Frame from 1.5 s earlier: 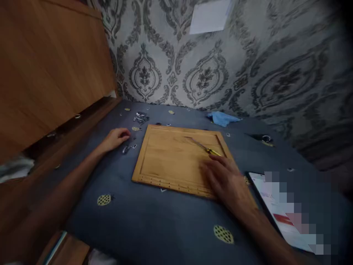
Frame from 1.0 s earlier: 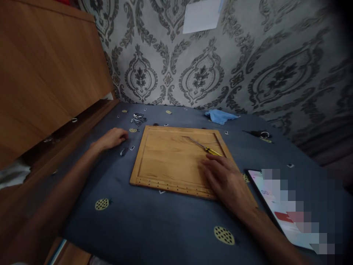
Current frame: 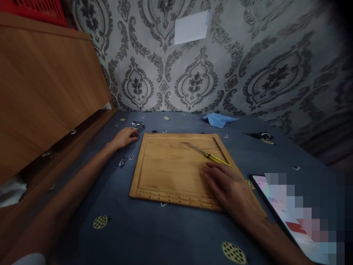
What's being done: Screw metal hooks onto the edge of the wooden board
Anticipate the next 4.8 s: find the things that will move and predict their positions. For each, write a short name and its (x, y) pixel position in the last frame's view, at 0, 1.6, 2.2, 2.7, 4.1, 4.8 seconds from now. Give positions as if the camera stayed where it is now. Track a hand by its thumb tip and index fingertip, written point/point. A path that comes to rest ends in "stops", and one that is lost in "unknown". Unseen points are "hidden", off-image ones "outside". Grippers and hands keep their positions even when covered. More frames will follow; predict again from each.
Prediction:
left hand: (138, 139)/(138, 134) (148, 123)/(146, 120) (147, 127)/(147, 121) (148, 125)/(147, 121) (142, 122)/(140, 119) (141, 123)/(140, 119)

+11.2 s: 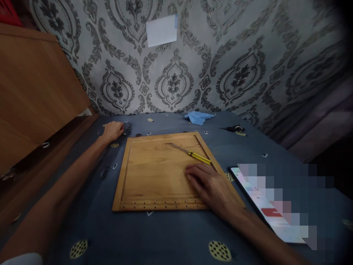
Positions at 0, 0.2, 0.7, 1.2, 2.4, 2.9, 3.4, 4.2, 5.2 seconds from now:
left hand: (125, 131)/(123, 126) (124, 131)/(122, 127) (125, 135)/(124, 131) (125, 135)/(125, 131) (119, 139)/(119, 135) (120, 143)/(118, 141) (119, 139)/(119, 134) stops

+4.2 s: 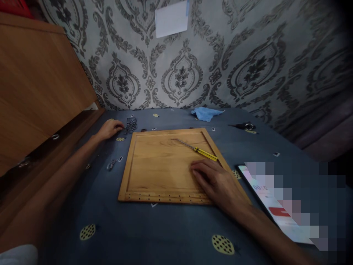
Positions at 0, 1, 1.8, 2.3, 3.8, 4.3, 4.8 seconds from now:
left hand: (124, 130)/(124, 127) (126, 132)/(126, 127) (125, 132)/(124, 129) (122, 129)/(121, 125) (105, 154)/(110, 154) (100, 154)/(104, 153) (115, 164)/(114, 163)

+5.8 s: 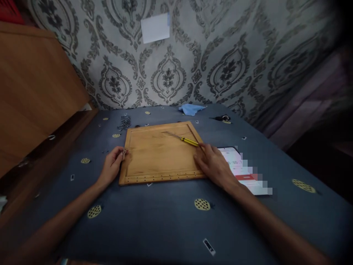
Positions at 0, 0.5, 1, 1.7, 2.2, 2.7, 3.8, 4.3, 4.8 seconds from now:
silver metal hook: (124, 154) (121, 156) (116, 157) (142, 190) (149, 189) (147, 191) (125, 187) stops
left hand: (124, 151)/(126, 154) (121, 154)/(121, 155) (124, 157)/(126, 156) (143, 197)/(146, 183) unknown
right hand: (196, 155)/(196, 146) (194, 158)/(195, 149) (189, 162)/(186, 153) (145, 182)/(142, 177) (148, 189)/(146, 177) (148, 181)/(149, 166) (133, 186)/(128, 182) (132, 191)/(124, 186) (133, 191)/(125, 187)

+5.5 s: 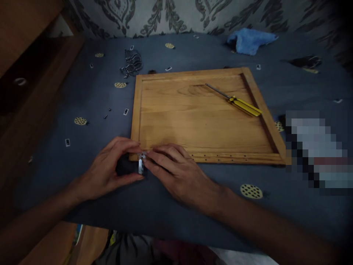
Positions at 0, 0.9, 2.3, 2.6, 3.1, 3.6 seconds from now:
left hand: (142, 174)/(142, 145) (143, 174)/(142, 144) (104, 105)/(109, 105) (110, 109)/(110, 110) (108, 108)/(112, 112) (105, 106)/(109, 109)

